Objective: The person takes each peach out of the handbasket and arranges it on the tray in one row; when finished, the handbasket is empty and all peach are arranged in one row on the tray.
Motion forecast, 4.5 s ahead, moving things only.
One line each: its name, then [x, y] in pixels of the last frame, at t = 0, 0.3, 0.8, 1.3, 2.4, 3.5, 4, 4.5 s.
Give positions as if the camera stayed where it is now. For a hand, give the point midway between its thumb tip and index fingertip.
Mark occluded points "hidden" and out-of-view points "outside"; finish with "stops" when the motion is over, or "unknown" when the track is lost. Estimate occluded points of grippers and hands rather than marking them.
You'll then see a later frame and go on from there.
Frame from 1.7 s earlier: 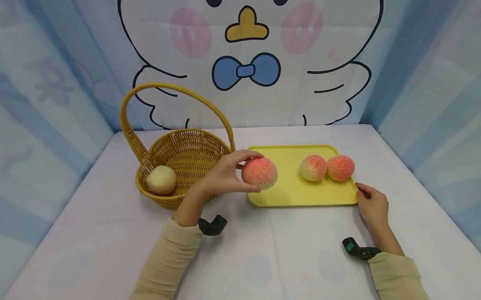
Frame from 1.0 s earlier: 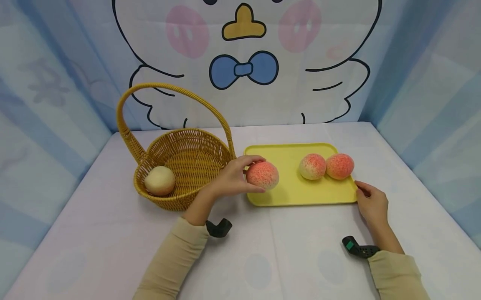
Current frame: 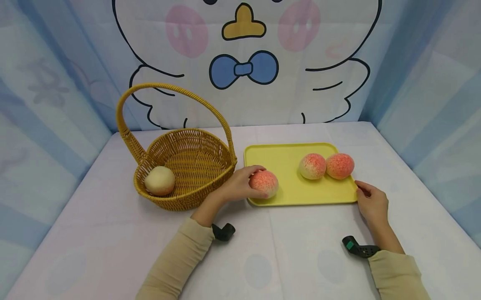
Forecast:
pink and yellow peach: [263, 184] [263, 184] [266, 182] [275, 178] [287, 168] stops
left hand: [268, 182] [266, 181] [267, 179] [277, 174] [288, 164] [251, 161] [213, 165] [180, 173]

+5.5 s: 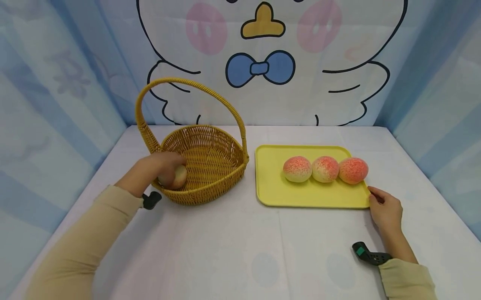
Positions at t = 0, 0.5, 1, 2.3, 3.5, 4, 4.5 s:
pale yellow and pink peach: [172, 176] [188, 169] [196, 162] [238, 169] [275, 186] stops
left hand: [182, 176] [198, 169] [204, 161] [241, 170] [277, 186] stops

